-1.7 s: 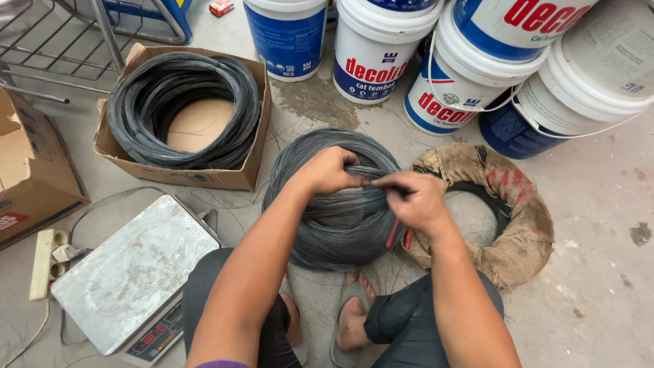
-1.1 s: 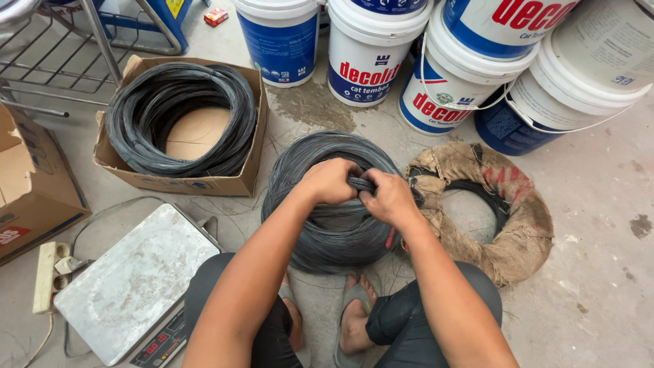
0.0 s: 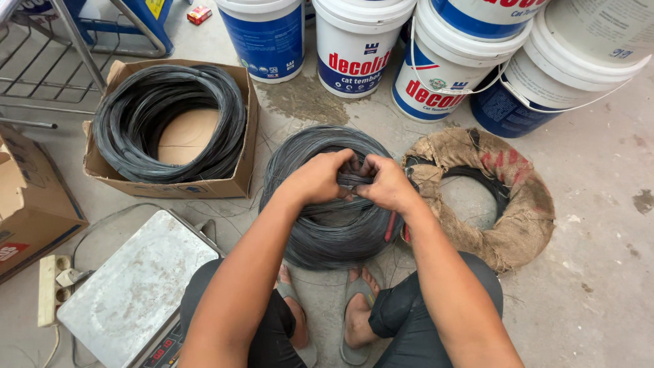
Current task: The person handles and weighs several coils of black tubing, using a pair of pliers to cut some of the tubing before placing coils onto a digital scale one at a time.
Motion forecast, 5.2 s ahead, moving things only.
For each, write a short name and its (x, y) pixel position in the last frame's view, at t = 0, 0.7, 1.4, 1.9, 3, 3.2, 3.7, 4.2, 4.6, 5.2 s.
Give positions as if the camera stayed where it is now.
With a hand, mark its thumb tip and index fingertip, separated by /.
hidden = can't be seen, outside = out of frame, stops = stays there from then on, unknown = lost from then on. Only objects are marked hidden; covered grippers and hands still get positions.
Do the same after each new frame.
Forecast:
small coil of black wire: (340, 199) (339, 199) (342, 201) (341, 200) (340, 171) (344, 172) (323, 141) (335, 151) (342, 162) (328, 159)
left hand: (354, 199)/(356, 170) (355, 183)/(354, 166) (361, 192)/(358, 177) (359, 191)/(359, 180) (316, 143)/(307, 129) (330, 152)/(322, 137) (380, 194)/(344, 135) (357, 215)/(355, 218) (364, 216)/(356, 239) (336, 119)/(339, 144)
right hand: (356, 190)/(361, 177) (353, 187)/(360, 176) (355, 196)/(360, 180) (358, 197)/(363, 180) (387, 178)/(405, 115) (392, 175)/(392, 141) (364, 163)/(376, 160) (329, 155)/(344, 159) (352, 139)/(354, 148) (309, 236)/(319, 234)

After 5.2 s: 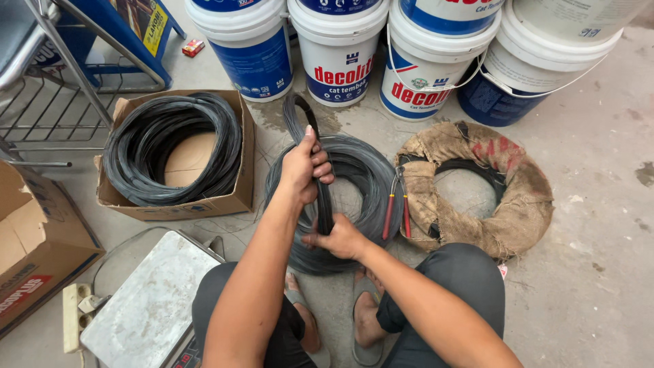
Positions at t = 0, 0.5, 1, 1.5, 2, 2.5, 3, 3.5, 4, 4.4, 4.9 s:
small coil of black wire: (309, 164) (343, 153) (351, 159) (352, 157) (321, 177) (315, 178) (314, 177) (342, 146) (339, 150) (350, 169) (330, 156)
left hand: (310, 126)/(316, 148) (358, 244)/(349, 209) (379, 263)/(368, 224) (374, 205)/(370, 214) (326, 133)/(326, 160) (315, 127)/(316, 147) (357, 193)/(353, 179) (388, 229)/(376, 204) (392, 231)/(375, 202) (358, 190)/(355, 196) (352, 166)/(352, 176)
right hand: (300, 238)/(310, 235) (331, 149)/(347, 180) (359, 131)/(367, 162) (347, 122)/(348, 145) (318, 227)/(323, 179) (309, 239)/(317, 234) (338, 191)/(342, 201) (353, 149)/(360, 170) (342, 147)/(350, 162) (346, 153)/(342, 159) (400, 235)/(406, 228)

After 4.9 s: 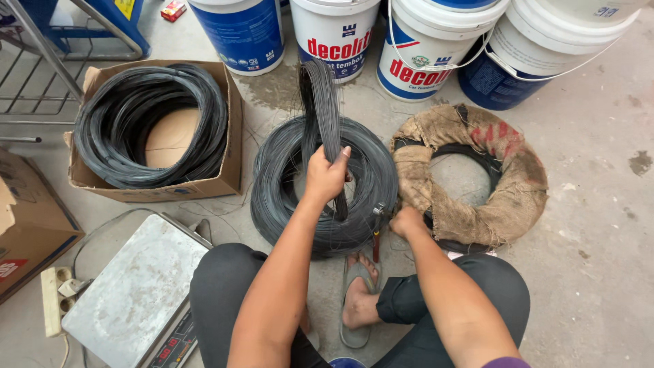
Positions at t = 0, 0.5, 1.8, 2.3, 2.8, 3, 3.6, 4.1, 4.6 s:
small coil of black wire: (323, 138) (321, 140) (312, 145) (310, 145) (303, 142) (303, 142) (303, 141) (297, 141) (297, 140)
red-handled pliers: (378, 229) (378, 229) (366, 189) (359, 178) (337, 203) (336, 203) (340, 203) (343, 206) (340, 213)
left hand: (347, 150)/(346, 160) (336, 152)/(336, 161) (322, 127)/(322, 138) (316, 129)/(315, 139) (309, 128)/(308, 138) (310, 126)/(309, 136) (309, 124)/(309, 135) (301, 118)/(301, 128) (303, 118)/(302, 129)
right hand: (394, 220)/(400, 212) (385, 226)/(386, 213) (359, 188)/(363, 170) (374, 196)/(368, 193) (360, 214)/(354, 216) (358, 215)/(352, 217) (360, 218)/(355, 210) (372, 225)/(359, 207) (364, 228)/(352, 212)

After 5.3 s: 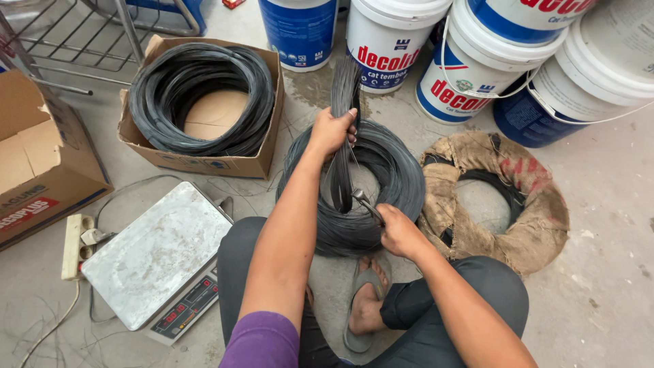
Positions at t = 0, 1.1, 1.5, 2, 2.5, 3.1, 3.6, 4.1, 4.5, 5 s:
small coil of black wire: (344, 133) (336, 79) (355, 74) (375, 52) (379, 92) (365, 82) (356, 110) (348, 89) (302, 97) (136, 139)
red-handled pliers: (372, 210) (404, 203) (428, 198) (391, 202) stops
left hand: (354, 109)/(352, 119) (357, 80)/(349, 95) (365, 87)/(358, 104) (382, 98)/(375, 114) (401, 116)/(394, 126) (385, 104)/(377, 125) (364, 107)/(354, 122) (347, 109)/(332, 123) (282, 137)/(268, 143) (125, 196)/(128, 215)
right hand: (386, 231)/(376, 219) (398, 215)/(394, 184) (414, 193)/(431, 187) (384, 198)/(403, 198) (353, 187)/(354, 150) (328, 181)/(330, 165) (315, 169)/(312, 168) (289, 172)/(290, 171) (222, 187)/(227, 187) (148, 255)/(162, 256)

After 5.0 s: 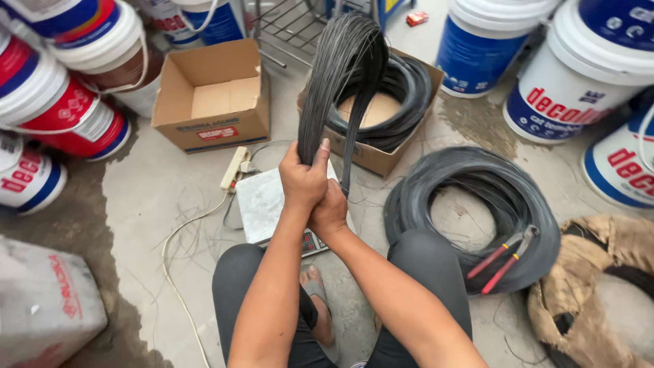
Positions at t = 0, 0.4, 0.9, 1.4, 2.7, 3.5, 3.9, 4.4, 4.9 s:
small coil of black wire: (342, 102) (300, 123) (275, 151) (280, 190) (281, 197) (285, 196) stops
left hand: (322, 139)/(316, 154) (278, 163)/(275, 179) (265, 184)/(269, 200) (268, 225)/(273, 235) (292, 230)/(283, 255) (293, 234)/(280, 258) (296, 239)/(293, 251) (294, 241)/(291, 254) (282, 232)/(280, 237)
right hand: (305, 191)/(314, 196) (288, 206)/(291, 209) (284, 223)/(288, 221) (299, 243)/(299, 241) (306, 258)/(297, 224) (315, 257)/(306, 235) (315, 257)/(309, 240) (309, 254)/(306, 244) (305, 247)/(307, 241)

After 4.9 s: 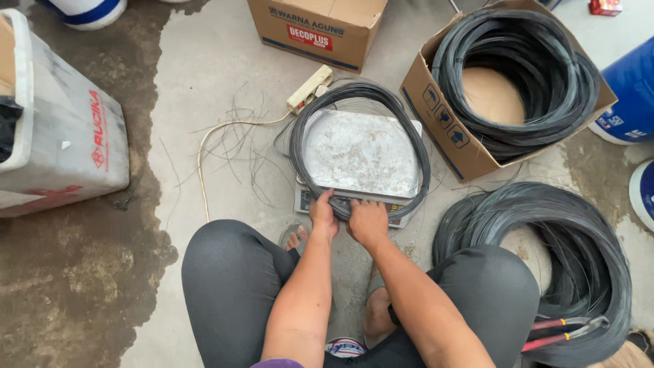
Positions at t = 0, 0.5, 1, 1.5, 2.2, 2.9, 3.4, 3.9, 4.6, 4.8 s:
small coil of black wire: (360, 150) (353, 107) (361, 88) (369, 101) (373, 147) (341, 141) (390, 112) (419, 98) (500, 85) (500, 80)
left hand: (335, 187)/(326, 189) (370, 134)/(351, 122) (376, 90)/(371, 99) (376, 100)/(361, 106) (347, 137)/(339, 129) (334, 125)/(328, 115) (328, 120)/(309, 72) (326, 91)/(230, 1) (375, 138)/(366, 25) (382, 123)/(363, 51)
right hand: (352, 214)/(355, 208) (359, 175)/(371, 183) (333, 179)/(349, 162) (419, 105)/(465, 44) (433, 111)/(441, 99) (395, 120)/(405, 123) (472, 93)/(477, 104) (541, 84)/(546, 113) (637, 104)/(619, 124) (630, 101)/(608, 112)

